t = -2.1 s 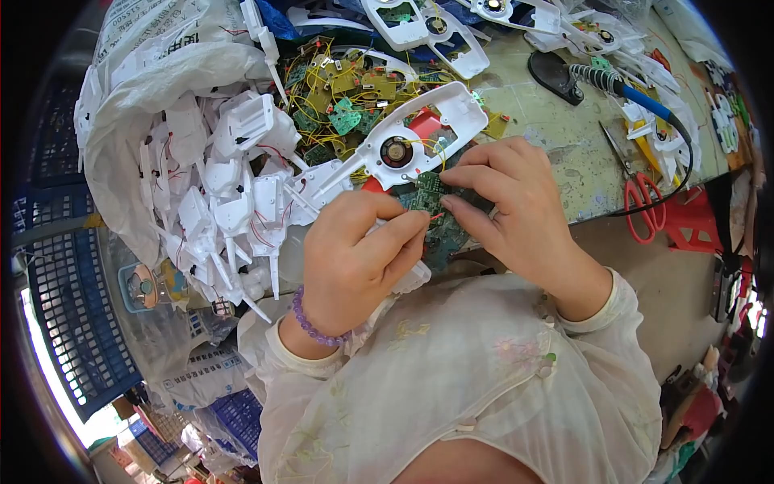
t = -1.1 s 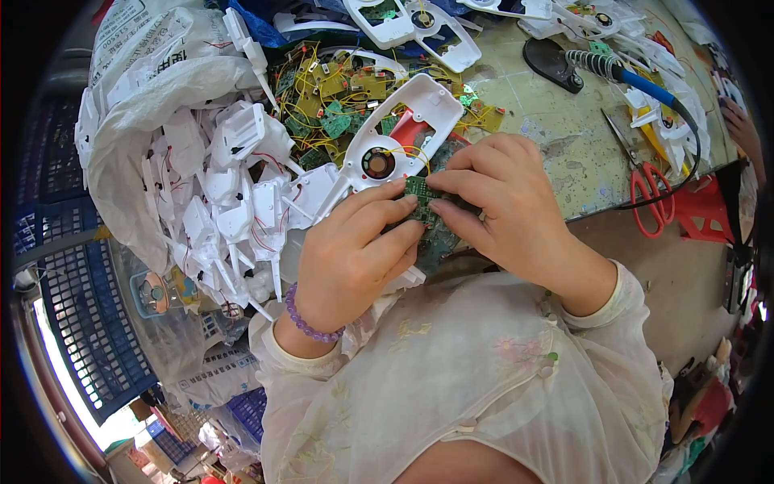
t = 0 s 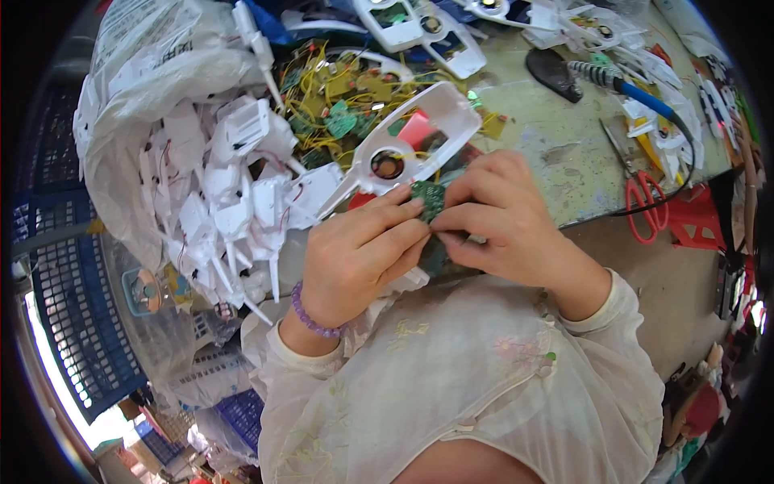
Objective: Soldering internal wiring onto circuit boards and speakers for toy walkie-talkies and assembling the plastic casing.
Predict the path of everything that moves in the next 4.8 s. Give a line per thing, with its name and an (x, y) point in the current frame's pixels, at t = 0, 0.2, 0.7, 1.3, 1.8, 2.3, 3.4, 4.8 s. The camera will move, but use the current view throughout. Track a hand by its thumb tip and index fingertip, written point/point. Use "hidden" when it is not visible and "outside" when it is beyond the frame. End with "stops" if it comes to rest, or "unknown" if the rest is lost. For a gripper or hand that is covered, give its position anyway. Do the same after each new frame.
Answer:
green circuit board wired to white walkie-talkie casing: (428, 198) (418, 198) (432, 202) (430, 201) (412, 202) (415, 196) (424, 207) (431, 204)
blue and black soldering iron: (623, 86) (623, 86) (623, 86) (623, 86) (623, 86) (623, 86) (623, 89) (561, 260)
left hand: (417, 240)/(418, 223) (405, 237)/(410, 223) (421, 231)/(422, 219) (422, 235)/(421, 224) (403, 234)/(406, 224) (408, 228)/(408, 217) (409, 236)/(410, 227) (410, 258)/(419, 230)
right hand: (451, 235)/(450, 224) (438, 236)/(437, 225) (464, 220)/(460, 207) (457, 228)/(451, 216) (434, 230)/(437, 221) (436, 229)/(438, 217) (614, 82)/(619, 86) (616, 308)/(608, 268)

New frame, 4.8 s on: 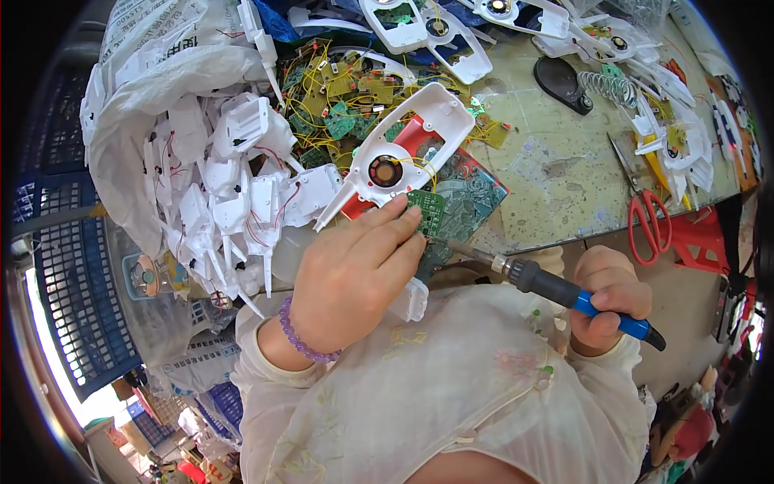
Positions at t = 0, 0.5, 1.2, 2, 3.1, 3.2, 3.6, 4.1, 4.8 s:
blue and black soldering iron: (550, 286) (547, 287) (548, 286) (550, 274) (550, 274) (550, 275) (564, 270) (717, 234) (718, 178)
right hand: (605, 340)/(602, 296) (597, 344)/(598, 299) (593, 343)/(593, 301) (601, 315)/(601, 280) (604, 315)/(602, 284) (603, 319)/(602, 283) (617, 307)/(612, 279) (738, 278)/(736, 278) (746, 189)/(736, 189)

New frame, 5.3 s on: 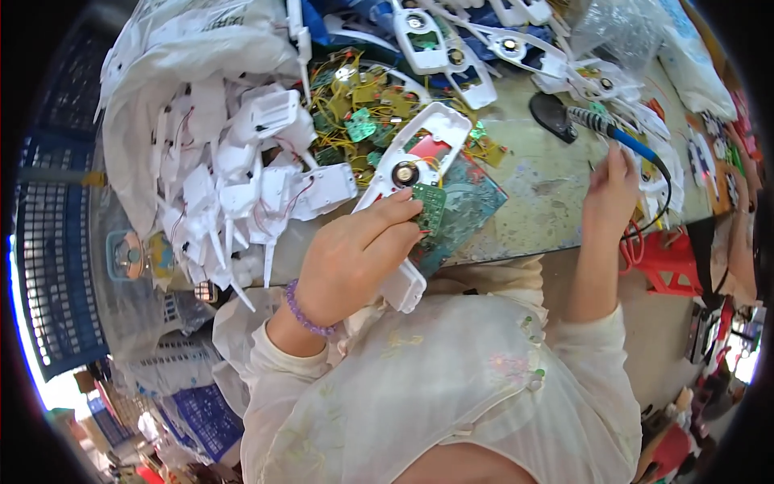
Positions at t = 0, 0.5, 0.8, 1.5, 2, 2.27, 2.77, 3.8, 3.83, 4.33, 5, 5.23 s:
green circuit board wired to white walkie-talkie casing: (427, 207) (339, 272) (232, 366) hidden hidden hidden hidden hidden hidden hidden hidden hidden
white woven sack with blue QR code: (699, 67) (699, 67) (699, 67) (699, 67) (699, 67) (699, 67) (699, 67) (699, 67) (699, 67) (660, 6) hidden hidden
left hand: (405, 242)/(408, 231) (301, 277)/(303, 271) (191, 372)/(196, 368) (293, 316)/(287, 315) (327, 389)/(353, 364) (531, 356)/(559, 319) (636, 324)/(633, 288) (695, 78)/(674, 62) (695, 81)/(672, 62) (688, 95)/(672, 58) (654, 46)/(637, 42) outside
right hand: (606, 147)/(613, 145) (513, 206)/(519, 191) (531, 223)/(531, 206) (506, 240)/(502, 231) (544, 347)/(526, 319) (638, 336)/(629, 307) (716, 353)/(714, 336) unknown

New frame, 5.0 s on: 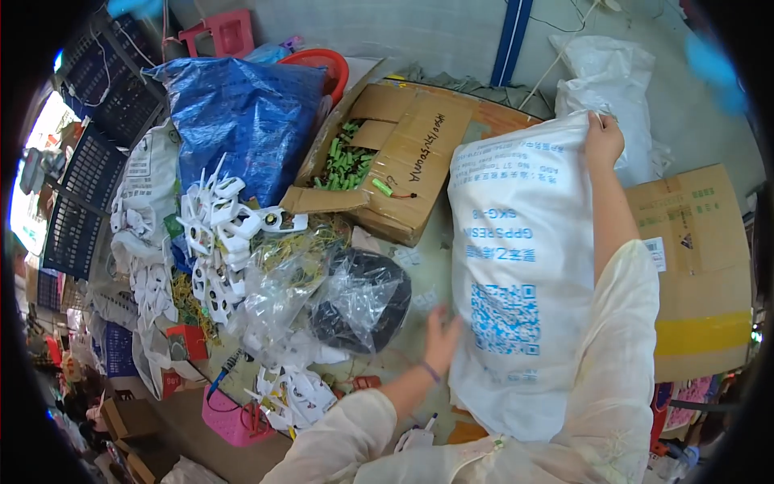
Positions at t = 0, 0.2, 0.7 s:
white woven sack with blue QR code: (520, 272) (527, 285) (598, 274)
left hand: (460, 320)/(447, 306) (447, 232)/(434, 222) (546, 23)/(557, 38)
right hand: (590, 113)/(593, 120) (639, 106)/(639, 113) unknown

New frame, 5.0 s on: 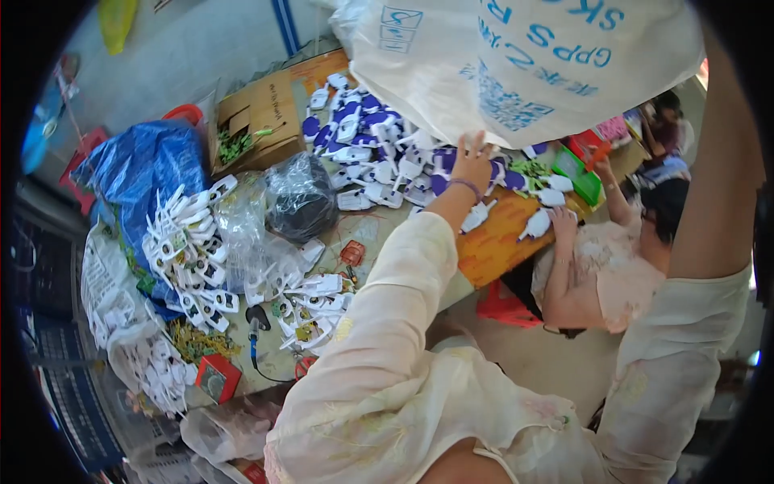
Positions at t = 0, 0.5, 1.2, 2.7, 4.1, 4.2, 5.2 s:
white woven sack with blue QR code: (520, 60) (619, 301) (481, 421) (467, 377) (496, 332) (496, 334) (469, 334)
left hand: (478, 171)/(481, 158) (459, 249)/(481, 233) (505, 476)/(529, 468) (441, 360)/(416, 329) (358, 411)/(357, 408) (359, 411)/(358, 407) (426, 367)/(409, 348)

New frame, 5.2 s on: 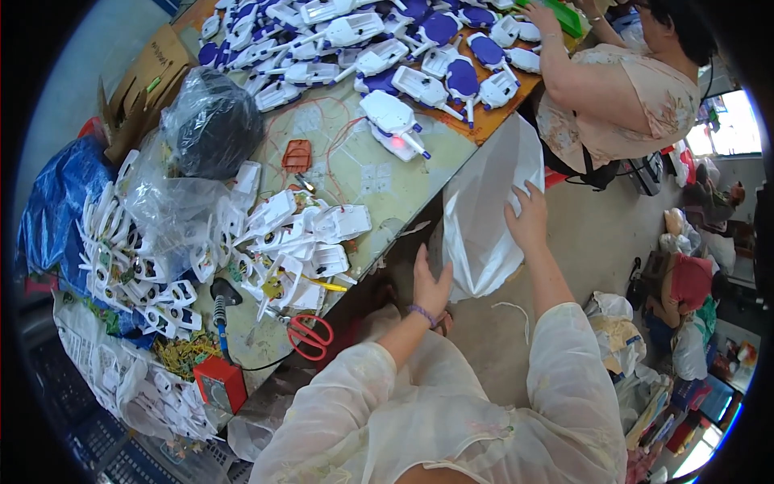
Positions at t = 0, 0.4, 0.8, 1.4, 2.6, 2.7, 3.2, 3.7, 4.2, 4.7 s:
white woven sack with blue QR code: (490, 212) (480, 220) (475, 242) (500, 262) (488, 264) (488, 264) (526, 281) (476, 240) (471, 302) (452, 264)
purple and white toy walkie-talkie: (388, 114) (388, 114) (395, 114) (408, 298) (402, 271) (409, 271) (387, 184) (369, 155) stops
left hand: (449, 268)/(420, 249) (384, 383)/(378, 373) (398, 372)/(396, 358) (420, 310)/(411, 277) (378, 254)/(408, 252) (383, 253)/(411, 250) (382, 177)/(379, 176) (437, 313)/(421, 283) (366, 419)/(364, 417) (334, 395)/(329, 383)
right hand: (505, 205)/(512, 186) (440, 286)/(440, 278) (419, 134)/(426, 124) (483, 257)/(502, 228) (415, 228)/(411, 212) (427, 230)/(425, 214) (511, 306)/(519, 292) (443, 258)/(453, 225) (460, 264)/(465, 236) (435, 226)/(447, 195)

